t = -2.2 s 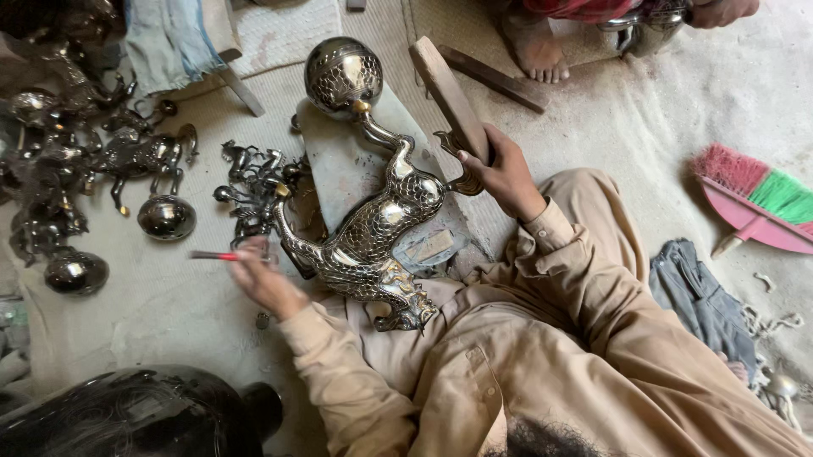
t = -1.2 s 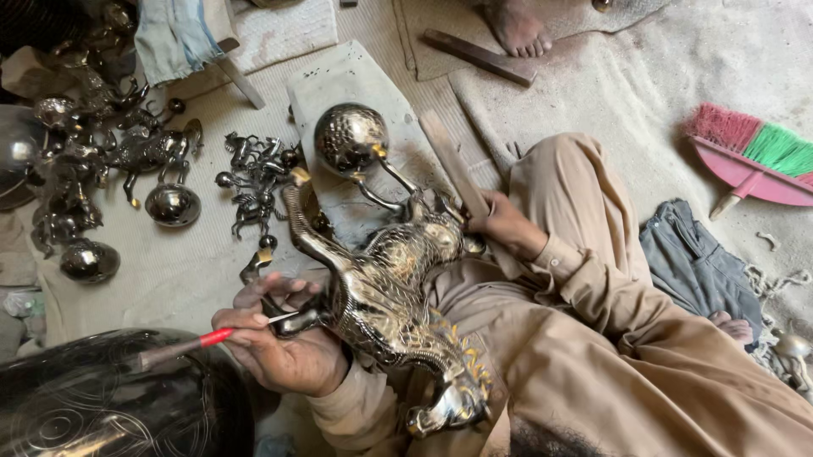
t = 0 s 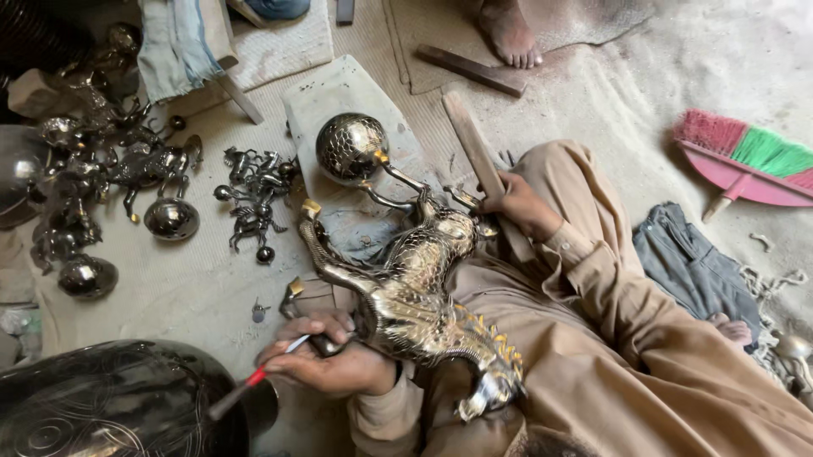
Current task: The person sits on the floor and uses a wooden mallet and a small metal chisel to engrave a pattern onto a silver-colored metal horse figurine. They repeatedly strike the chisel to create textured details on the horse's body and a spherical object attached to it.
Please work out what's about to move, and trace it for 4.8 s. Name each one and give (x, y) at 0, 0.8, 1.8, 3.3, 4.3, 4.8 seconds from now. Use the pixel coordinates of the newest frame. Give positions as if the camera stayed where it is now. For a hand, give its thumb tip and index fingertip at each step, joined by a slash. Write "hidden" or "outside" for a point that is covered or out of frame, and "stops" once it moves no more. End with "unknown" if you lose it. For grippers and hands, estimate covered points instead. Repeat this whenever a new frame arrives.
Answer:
large silver horse figurine on a sphere: (417, 273) (429, 272) (425, 257) stops
wooden mallet stick: (486, 174) (495, 168) (456, 104) (427, 111) (449, 118) (440, 111)
small metal chisel with red band: (258, 376) (281, 193) (345, 134) hidden (332, 138) (340, 135)
left hand: (268, 367)/(293, 337) (299, 182)/(300, 179) (359, 136)/(342, 124) (355, 140)/(345, 131) (351, 139)/(331, 130) (354, 139)/(341, 127)
right hand: (482, 209)/(482, 181) (483, 187)/(492, 175) (480, 156)/(473, 97) (451, 114)/(420, 92) (466, 123)/(437, 97) (452, 115)/(422, 95)

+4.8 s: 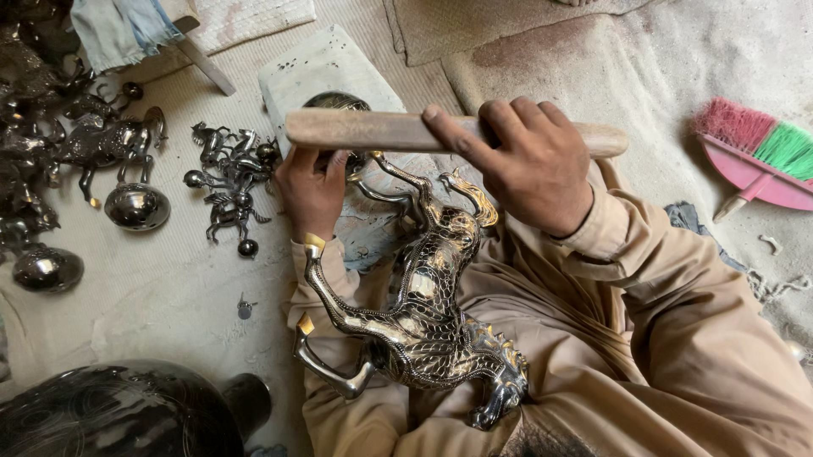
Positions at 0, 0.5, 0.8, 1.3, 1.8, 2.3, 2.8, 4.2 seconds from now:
wooden mallet stick: (455, 133) (445, 126) (444, 130) (458, 135) (443, 143) (451, 146) (427, 123) (439, 143)
left hand: (345, 146)/(328, 133) (351, 139)/(336, 139) (353, 142)/(339, 138) (350, 147)/(336, 130) (350, 151)/(339, 138) (344, 155)/(336, 145) (334, 146)/(307, 139) (336, 151)/(326, 139)
right hand: (470, 136)/(434, 115) (479, 129)/(446, 103) (475, 125)/(448, 102) (485, 131)/(450, 111) (478, 140)/(453, 121) (489, 140)/(458, 123) (473, 123)/(439, 100) (455, 143)/(414, 121)

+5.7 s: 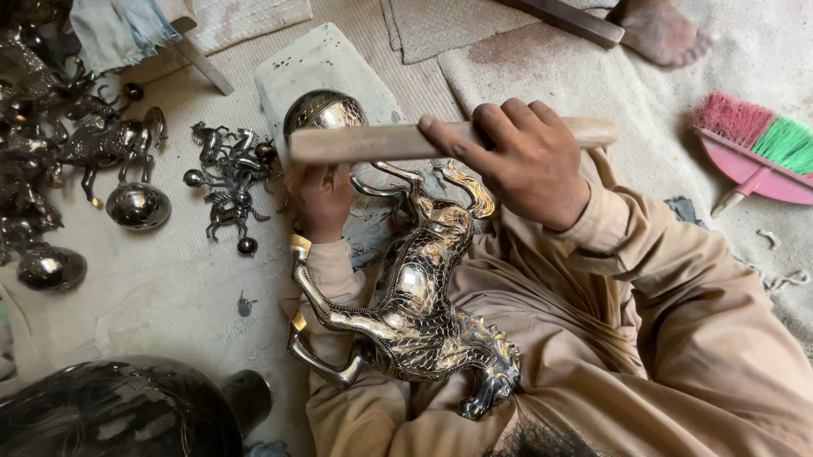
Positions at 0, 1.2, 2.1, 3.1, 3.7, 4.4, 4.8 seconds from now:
large silver horse figurine on a sphere: (420, 273) (420, 273) (420, 273) (420, 273) (420, 273) (409, 277) (343, 176)
wooden mallet stick: (451, 140) (428, 136) (365, 172) (424, 147) (627, 152) hidden hidden
small metal chisel with red band: hidden (325, 158) (307, 162) hidden (235, 343) (235, 339) outside
left hand: (342, 156)/(336, 153) (336, 158)/(324, 149) (324, 160)/(311, 153) (326, 163)/(318, 159) (243, 348)/(255, 331) (218, 353)/(244, 335) outside
right hand: (466, 140)/(428, 123) (443, 138)/(393, 116) (374, 174)/(319, 164) (429, 149)/(386, 127) (628, 182)/(643, 169) (471, 202)/(465, 188) (481, 175)/(462, 157)

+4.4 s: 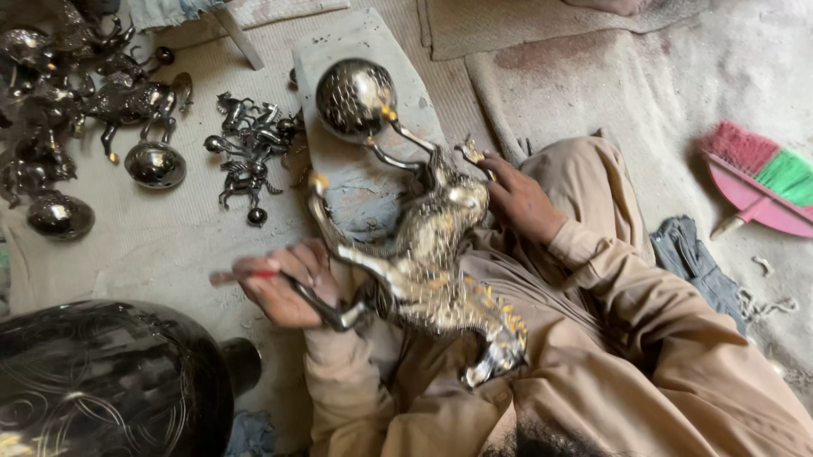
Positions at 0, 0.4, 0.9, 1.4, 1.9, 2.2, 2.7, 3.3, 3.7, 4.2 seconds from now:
large silver horse figurine on a sphere: (427, 248) (402, 135) (350, 87) (339, 39) (345, 36) stops
wooden mallet stick: hidden hidden hidden (597, 125) (597, 125) (597, 125) (648, 156) (495, 115) (500, 99) (513, 118)
small metal chisel with red band: (262, 273) (51, 187) (170, 96) (205, 67) (242, 128) (303, 162) (378, 150) (400, 150) stops
left hand: (244, 282)/(271, 270) (27, 223)/(43, 156) (175, 95)/(193, 92) (207, 60)/(214, 58) (249, 126)/(249, 120) (325, 168)/(311, 150) (397, 168)/(384, 134) (408, 167)/(408, 134) (406, 166)/(402, 134) (406, 166)/(403, 143)
right hand: (490, 191)/(487, 177) (510, 156)/(495, 138) (452, 71)/(460, 69) (419, 18)/(426, 18) (508, 88)/(511, 62) (632, 192)/(635, 180) (629, 193)/(652, 173) (532, 150)/(508, 85) (544, 140)/(517, 72) (543, 142)/(507, 93)

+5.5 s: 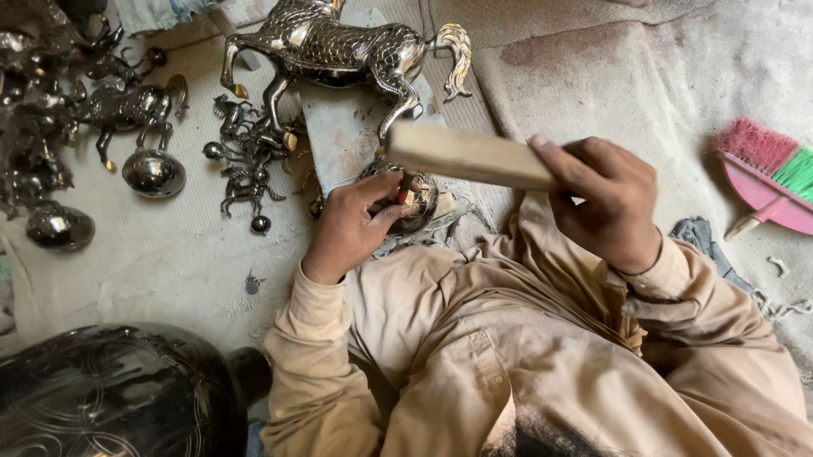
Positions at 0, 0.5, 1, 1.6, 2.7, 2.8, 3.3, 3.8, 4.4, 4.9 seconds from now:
wooden mallet stick: (514, 165) (506, 144) (490, 110) (483, 105) (527, 129) (500, 118) (520, 145) (504, 152) (538, 164) (511, 144)
small metal chisel with red band: (403, 196) (378, 181) (379, 176) (379, 176) (383, 183) (383, 183) (386, 190) (387, 192) (386, 198) (392, 173)
left hand: (406, 207)/(407, 169) (398, 190)/(380, 163) (399, 189)/(380, 163) (399, 189)/(382, 163) (398, 195)/(388, 168) (398, 196)/(389, 168) (402, 198)/(392, 187) (401, 204)/(392, 185) (397, 205)/(389, 188) (402, 193)/(398, 158)
right hand: (558, 180)/(538, 139) (539, 176)/(519, 114) (521, 118)/(474, 82) (516, 112)/(475, 67) (525, 127)/(479, 105) (533, 128)/(490, 82) (532, 147)/(488, 122) (533, 153)/(499, 122) (556, 162)/(528, 137) (551, 176)/(528, 120)

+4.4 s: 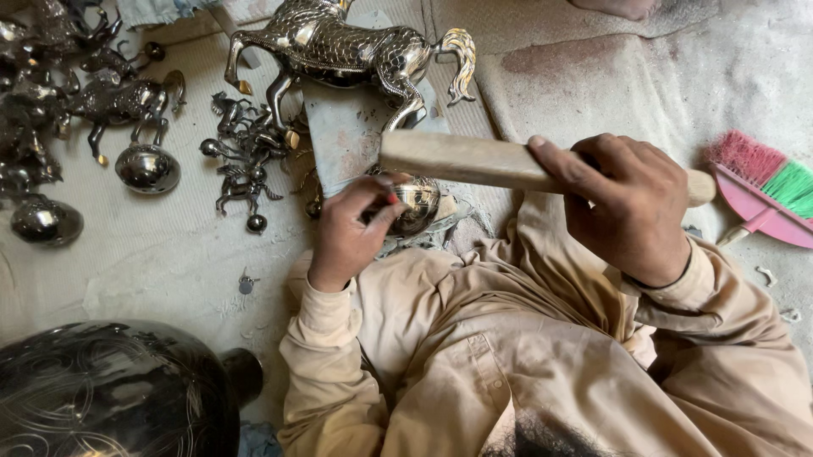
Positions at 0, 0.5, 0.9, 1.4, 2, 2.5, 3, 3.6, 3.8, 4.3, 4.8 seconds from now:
wooden mallet stick: (544, 169) (517, 148) (522, 138) (536, 158) (542, 165) (544, 156) (540, 158) (524, 158) (512, 144) (511, 126) (499, 103)
small metal chisel with red band: (391, 198) (397, 173) (399, 177) (401, 179) (402, 185) (398, 184) (399, 192) (343, 183) (352, 174) (375, 175) (358, 168)
left hand: (402, 205)/(394, 188) (406, 193)/(404, 158) (407, 195)/(407, 163) (409, 197)/(405, 157) (408, 203)/(410, 165) (406, 205)/(409, 174) (406, 209)/(408, 178) (370, 192)/(344, 165) (375, 187)/(357, 155) (392, 195)/(389, 162) (382, 183)/(366, 162)
right hand: (562, 167)/(536, 141) (556, 180)/(537, 125) (565, 166)/(547, 115) (563, 174)/(529, 133) (565, 174)/(532, 139) (575, 167)/(551, 127) (571, 165)/(555, 127) (545, 177)/(514, 133) (517, 146)/(478, 121) (514, 128)/(473, 101) (501, 101)/(437, 80)

